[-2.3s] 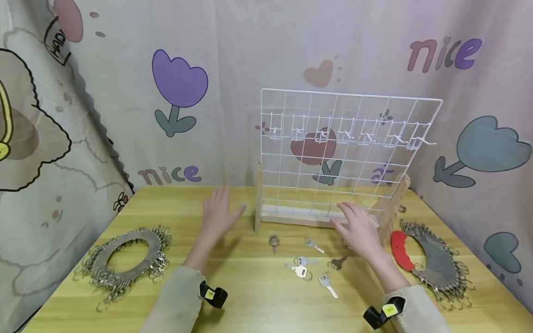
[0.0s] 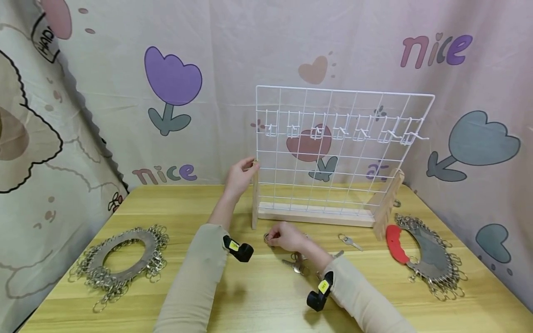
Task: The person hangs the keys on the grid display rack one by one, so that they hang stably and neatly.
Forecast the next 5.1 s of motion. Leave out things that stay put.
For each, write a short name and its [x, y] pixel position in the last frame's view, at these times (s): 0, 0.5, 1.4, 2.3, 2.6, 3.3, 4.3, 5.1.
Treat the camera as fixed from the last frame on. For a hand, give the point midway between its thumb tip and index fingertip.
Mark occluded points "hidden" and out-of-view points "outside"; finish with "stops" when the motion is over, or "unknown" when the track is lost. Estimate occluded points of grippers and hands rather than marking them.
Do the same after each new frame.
round-headed metal key with ring: [269, 240] [271, 238] [285, 221] [286, 183] [280, 170] [278, 156] [268, 141] [268, 143]
right hand: [263, 245] [269, 234] [283, 216] [281, 172] [277, 160] [274, 144] [265, 131] [266, 133]

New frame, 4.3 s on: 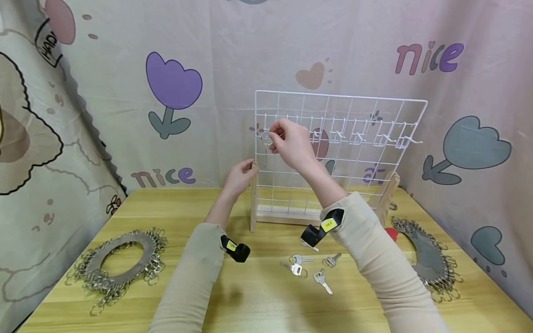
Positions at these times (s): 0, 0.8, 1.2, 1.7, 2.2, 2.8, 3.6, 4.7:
shiny silver key with ring: [295, 269] [295, 269] [295, 269] [295, 269] [295, 269] [295, 269] [295, 268] [304, 255]
right hand: [264, 134] [265, 136] [270, 146] [283, 171] [297, 207] [300, 257] [298, 282] [302, 252]

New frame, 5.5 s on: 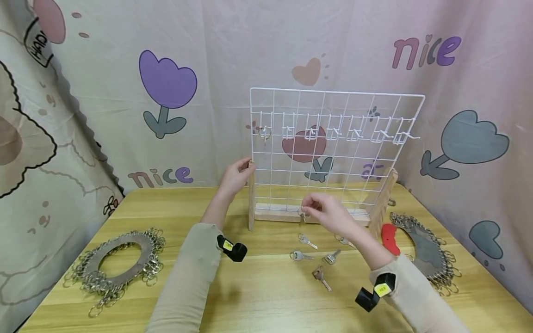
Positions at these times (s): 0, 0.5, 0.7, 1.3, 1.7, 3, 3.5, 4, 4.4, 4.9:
shiny silver key with ring: [302, 216] [296, 189] [293, 180] [288, 162] [288, 156] [287, 145] stops
right hand: [298, 211] [292, 179] [290, 168] [284, 149] [285, 139] [289, 132] [286, 143] [295, 176] [307, 210] [297, 243]

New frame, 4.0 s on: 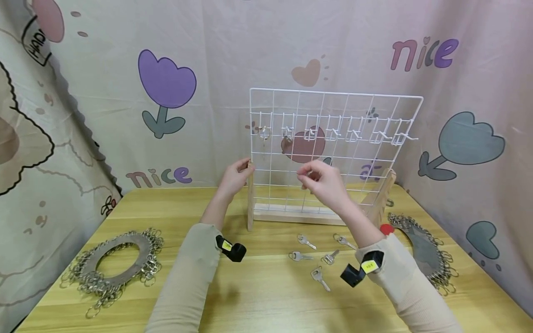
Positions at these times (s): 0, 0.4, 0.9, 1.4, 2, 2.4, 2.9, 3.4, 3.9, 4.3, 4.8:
slim silver key with ring: [300, 256] [300, 256] [300, 256] [300, 256] [293, 254] [297, 254] [304, 232] [305, 201] [306, 176] [309, 164] [314, 149]
right hand: [295, 176] [306, 210] [296, 243] [286, 261] [286, 262] [290, 253] [299, 229] [303, 195] [304, 166] [305, 151] [311, 139]

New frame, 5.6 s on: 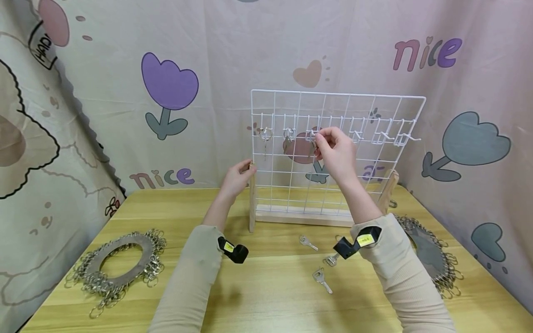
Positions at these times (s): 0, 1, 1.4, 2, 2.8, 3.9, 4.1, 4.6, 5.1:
square-headed silver key with ring: [321, 280] [321, 280] [321, 280] [321, 280] [322, 279] [327, 247] [328, 241] [329, 210] [331, 180]
right hand: [312, 135] [322, 173] [323, 205] [321, 249] [317, 274] [325, 243] [326, 237] [327, 203] [331, 168]

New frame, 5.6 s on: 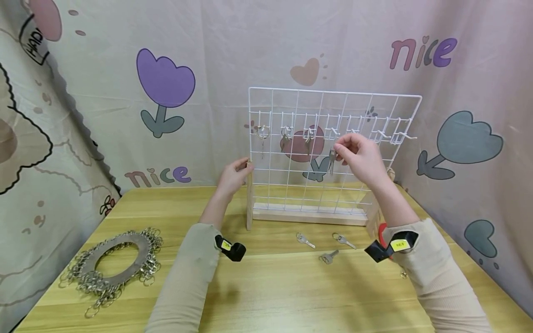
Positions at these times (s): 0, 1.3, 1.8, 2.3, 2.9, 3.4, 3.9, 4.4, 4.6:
square-headed silver key with ring: [331, 161] [337, 147] [335, 148] stops
right hand: [331, 146] [337, 133] [334, 135] [333, 145] [324, 183] [308, 213] [297, 229] [293, 236] [293, 237]

